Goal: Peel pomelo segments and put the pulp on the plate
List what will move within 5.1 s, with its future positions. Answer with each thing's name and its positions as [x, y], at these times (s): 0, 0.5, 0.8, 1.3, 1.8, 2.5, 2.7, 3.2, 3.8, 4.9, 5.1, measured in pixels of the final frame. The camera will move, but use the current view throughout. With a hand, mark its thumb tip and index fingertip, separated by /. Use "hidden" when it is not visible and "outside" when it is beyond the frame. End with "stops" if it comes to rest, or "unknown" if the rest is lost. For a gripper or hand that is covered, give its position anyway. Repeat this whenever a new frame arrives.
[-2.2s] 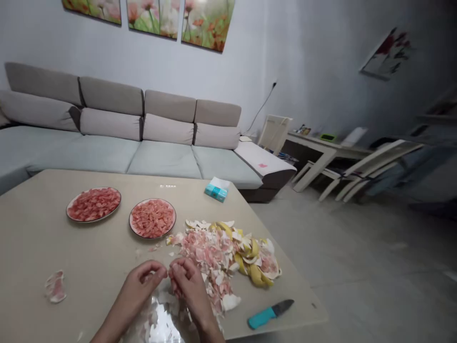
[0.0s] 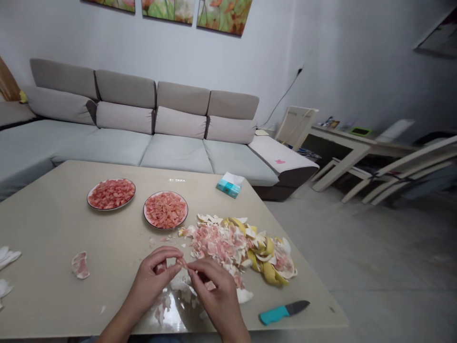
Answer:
pink pomelo segment with membrane: [183, 263] [183, 265] [173, 258] [182, 268] [184, 265] [182, 261] [179, 257] [183, 259] stops
left hand: [179, 264]/[182, 257] [180, 265]/[182, 257] [177, 258]/[178, 254] [184, 270]/[183, 267] [182, 267]/[184, 266] [178, 262]/[181, 262] [174, 255]/[176, 258] [181, 255]/[182, 257] [178, 259]/[178, 255] [182, 261]/[182, 262] [180, 261]/[182, 264]
right hand: [191, 269]/[184, 269] [192, 269]/[188, 275] [197, 265]/[195, 279] [185, 264]/[183, 267] [190, 258]/[183, 265] [191, 256]/[185, 260] [189, 254]/[184, 260] [188, 253]/[183, 255] [190, 253]/[187, 257] [183, 255]/[179, 259] [185, 254]/[180, 259]

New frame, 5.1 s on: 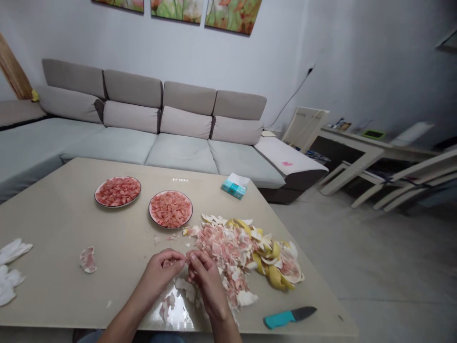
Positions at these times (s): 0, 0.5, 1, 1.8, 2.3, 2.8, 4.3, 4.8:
pink pomelo segment with membrane: [186, 259] [184, 264] [189, 261] [172, 238] [173, 246] [175, 249] [173, 253] [173, 253]
left hand: [187, 260]/[187, 263] [184, 262]/[188, 268] [176, 250]/[177, 257] [169, 243]/[173, 242] [172, 248]/[175, 250] [172, 251]/[176, 255] stops
right hand: [191, 253]/[186, 258] [188, 255]/[182, 257] [192, 254]/[186, 254] [177, 228]/[177, 226] [177, 243]/[176, 239] [178, 245]/[178, 242] [172, 265]/[177, 266] [176, 261]/[178, 262]

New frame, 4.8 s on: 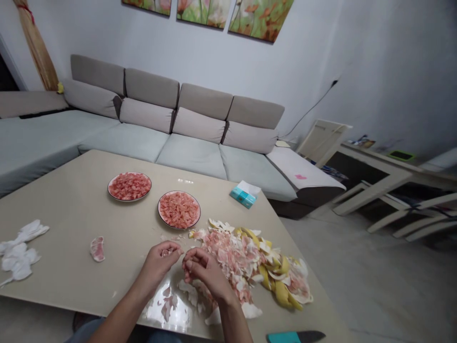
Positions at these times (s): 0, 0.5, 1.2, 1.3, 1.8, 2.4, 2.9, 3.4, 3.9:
pink pomelo segment with membrane: [182, 253] [174, 246] [172, 253] [172, 252] [170, 247] [191, 261] stops
left hand: [184, 248]/[182, 254] [179, 243]/[177, 250] [182, 255]/[188, 250] [182, 254]/[188, 249] [183, 246]/[181, 240] [195, 266]/[193, 253] [195, 273]/[196, 259] [191, 266]/[194, 261] [191, 262]/[193, 258]
right hand: [186, 261]/[186, 263] [193, 253]/[194, 263] [182, 193]/[181, 191] [182, 193]/[181, 190] [187, 220]/[185, 217] [197, 260]/[193, 265] [198, 261]/[193, 265] [194, 261]/[191, 262] [194, 259]/[193, 260]

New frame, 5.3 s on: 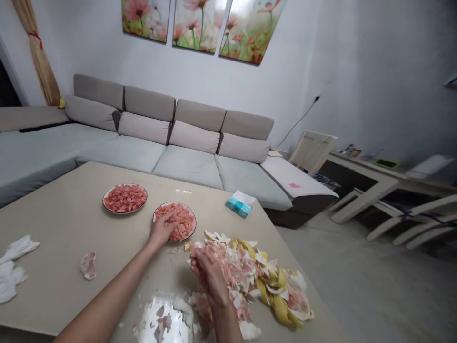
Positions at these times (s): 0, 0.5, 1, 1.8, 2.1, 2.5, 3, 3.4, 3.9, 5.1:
pink pomelo segment with membrane: [194, 259] [195, 260] [192, 269] [184, 275] [184, 269] [183, 268] [166, 271] [170, 270] [181, 257] [187, 270]
left hand: [178, 217]/[177, 213] [184, 238]/[184, 240] [191, 269]/[193, 270] [181, 274]/[184, 280] [180, 268]/[182, 271] [180, 269]/[183, 273] [170, 274]/[174, 279] [174, 271]/[179, 276] [180, 260]/[180, 268] [189, 276]/[185, 259]
right hand: [196, 251]/[194, 251] [199, 253]/[196, 253] [195, 267]/[192, 267] [190, 270]/[188, 276] [191, 268]/[188, 272] [184, 268]/[183, 269] [186, 245]/[185, 248] [178, 207]/[178, 203] [186, 238]/[184, 235] [193, 274]/[188, 276]

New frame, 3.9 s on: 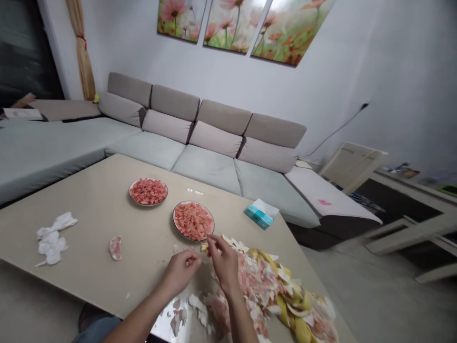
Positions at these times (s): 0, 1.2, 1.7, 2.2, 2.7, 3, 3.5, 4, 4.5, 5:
pink pomelo segment with membrane: [202, 257] [210, 271] [211, 277] [209, 277] [212, 283] [211, 283] [208, 270] [201, 271] [198, 260] [196, 256]
left hand: [202, 259]/[201, 267] [213, 277]/[208, 260] [213, 271]/[216, 270] [211, 274]/[213, 264] [211, 282]/[216, 274] [209, 280]/[213, 269] [211, 274]/[210, 262] [209, 277]/[207, 266] [204, 261]/[198, 250] [199, 249]/[197, 248]
right hand: [209, 239]/[205, 235] [216, 276]/[211, 277] [218, 275]/[214, 282] [221, 276]/[221, 284] [230, 278]/[229, 295] [230, 278]/[227, 294] [213, 279]/[218, 262] [224, 264]/[220, 263] [210, 229]/[205, 226] [203, 209]/[202, 210]

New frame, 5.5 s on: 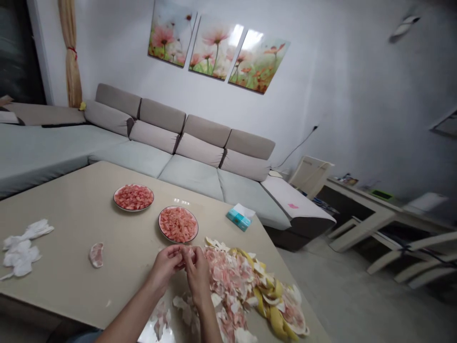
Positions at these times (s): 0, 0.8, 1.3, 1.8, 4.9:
pink pomelo segment with membrane: [183, 256] [167, 266] [148, 263] [154, 271] [180, 293]
left hand: [189, 252]/[188, 249] [169, 253]/[172, 259] [150, 254]/[150, 253] [154, 272]/[159, 260] [177, 302]/[176, 291]
right hand: [185, 248]/[185, 257] [175, 257]/[174, 273] [160, 254]/[157, 270] [169, 276]/[166, 288] [178, 301]/[184, 311]

